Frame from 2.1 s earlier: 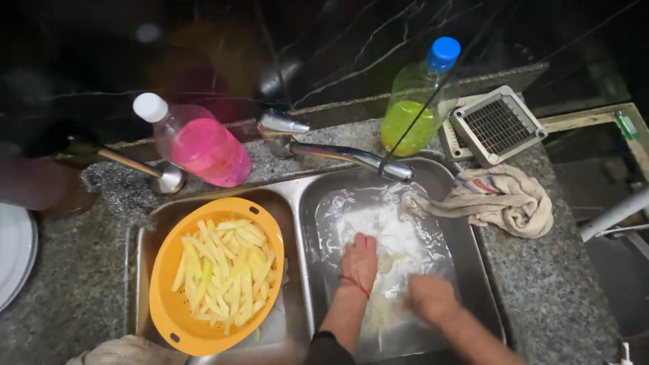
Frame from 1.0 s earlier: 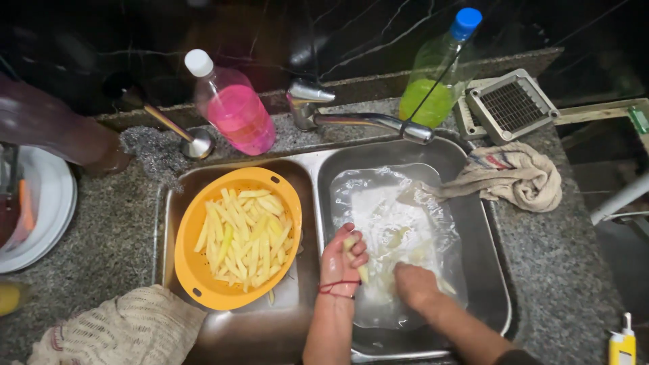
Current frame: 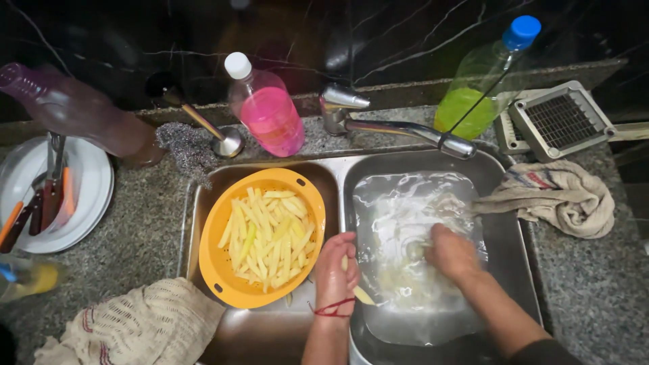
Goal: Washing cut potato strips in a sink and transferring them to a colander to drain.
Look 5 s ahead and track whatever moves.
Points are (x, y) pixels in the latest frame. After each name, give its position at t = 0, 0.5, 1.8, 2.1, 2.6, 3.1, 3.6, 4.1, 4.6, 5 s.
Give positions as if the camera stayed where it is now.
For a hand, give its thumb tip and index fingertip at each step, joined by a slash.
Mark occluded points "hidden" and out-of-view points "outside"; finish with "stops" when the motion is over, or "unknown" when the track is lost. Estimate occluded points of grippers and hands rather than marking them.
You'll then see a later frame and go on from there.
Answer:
handful of potato strips: (411, 279) (411, 279) (411, 279) (411, 279) (422, 300) (427, 340) (422, 351) (401, 304) (409, 295) (389, 294)
left hand: (344, 245)/(351, 236) (350, 237)/(365, 227) (399, 263)/(388, 241) (400, 249)/(392, 214) (402, 304)/(418, 280) (429, 342)/(428, 329) (419, 351)/(404, 346) (392, 265)/(417, 273) (387, 258)/(412, 247) (372, 256)/(397, 252)
right hand: (433, 243)/(434, 235) (390, 250)/(392, 268) (409, 219)/(410, 219) (427, 242)/(434, 219) (437, 291)/(427, 272) (429, 353)/(416, 330) (438, 341)/(434, 348) (439, 327)/(437, 323) (458, 260)/(425, 256) (460, 268)/(445, 257)

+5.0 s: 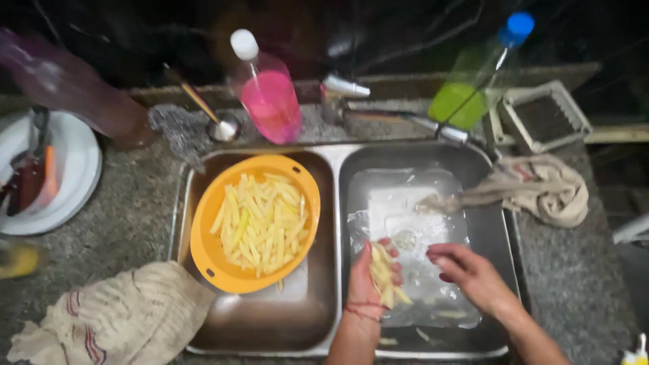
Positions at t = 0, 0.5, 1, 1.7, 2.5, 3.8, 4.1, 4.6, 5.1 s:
handful of potato strips: (383, 276) (354, 271) (343, 285) (341, 291) (365, 282) (380, 277) (379, 277) (368, 289) (368, 284)
left hand: (365, 244)/(389, 240) (336, 235)/(350, 240) (321, 243)/(337, 253) (319, 253)/(339, 259) (344, 251)/(361, 253) (360, 251)/(378, 254) (361, 253)/(378, 248) (352, 259)/(367, 266) (353, 259)/(369, 259)
right hand: (448, 254)/(434, 245) (372, 361)/(366, 342) (431, 291)/(444, 299) (394, 281)/(388, 271) (382, 308)/(378, 295) (407, 305)/(409, 287) (399, 305)/(404, 301) (415, 237)/(416, 229) (409, 250)/(402, 242)

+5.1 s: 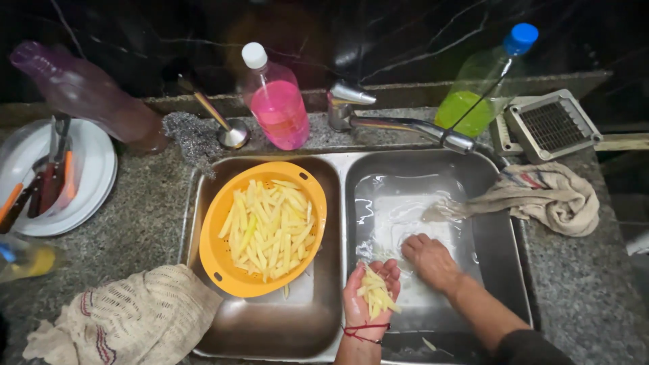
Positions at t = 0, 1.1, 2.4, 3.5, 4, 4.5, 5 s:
handful of potato strips: (375, 292) (373, 281) (373, 278) (378, 286) (373, 284) stops
left hand: (360, 266)/(376, 267) (352, 259)/(373, 253) (352, 253)/(373, 255) (359, 262)/(378, 262) (354, 257)/(373, 258) (353, 259)/(373, 261) (348, 259)/(368, 258)
right hand: (418, 259)/(410, 251) (419, 350)/(421, 344) (424, 329)/(423, 324) (434, 232)/(430, 229) (414, 245)/(412, 237) (430, 235)/(437, 224) (410, 247)/(408, 241)

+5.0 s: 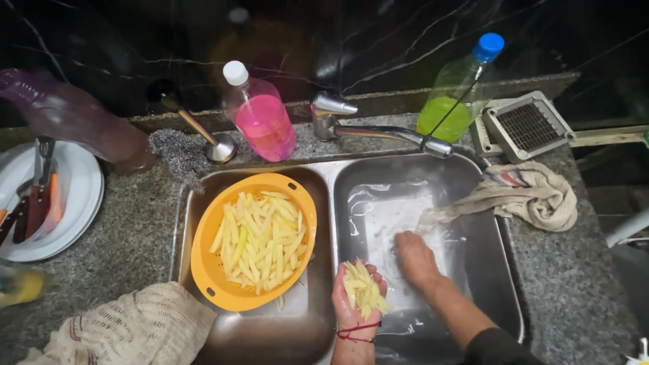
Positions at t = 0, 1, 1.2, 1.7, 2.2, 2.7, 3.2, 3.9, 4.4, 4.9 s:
right hand: (401, 250)/(399, 244) (384, 276)/(378, 262) (416, 235)/(405, 228) (397, 259)/(393, 250) (403, 267)/(392, 255) (391, 257)/(385, 252) (428, 253)/(424, 244) (402, 260)/(396, 251) (377, 271)/(366, 261) (415, 262)/(415, 243)

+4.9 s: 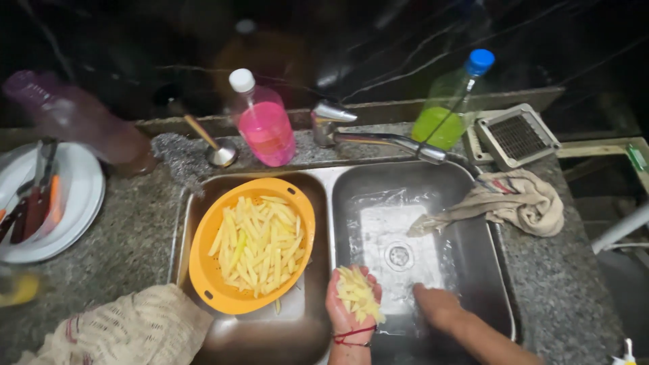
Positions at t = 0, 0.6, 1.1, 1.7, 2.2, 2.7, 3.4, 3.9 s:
handful of potato strips: (357, 294) (341, 305) (330, 309) (359, 309) (346, 309) (296, 315) (332, 322) (383, 310)
left hand: (337, 273)/(355, 270) (315, 281)/(334, 277) (305, 285)/(324, 280) (336, 282)/(359, 280) (328, 280)/(350, 279) (268, 297)/(286, 287) (305, 298)/(324, 292) (360, 281)/(378, 280)
right hand: (413, 265)/(413, 247) (391, 239)/(394, 237) (384, 283)/(379, 277) (417, 349)/(413, 346) (457, 224)/(447, 218) (450, 261)/(442, 254) (399, 263)/(401, 264) (411, 322)/(400, 300)

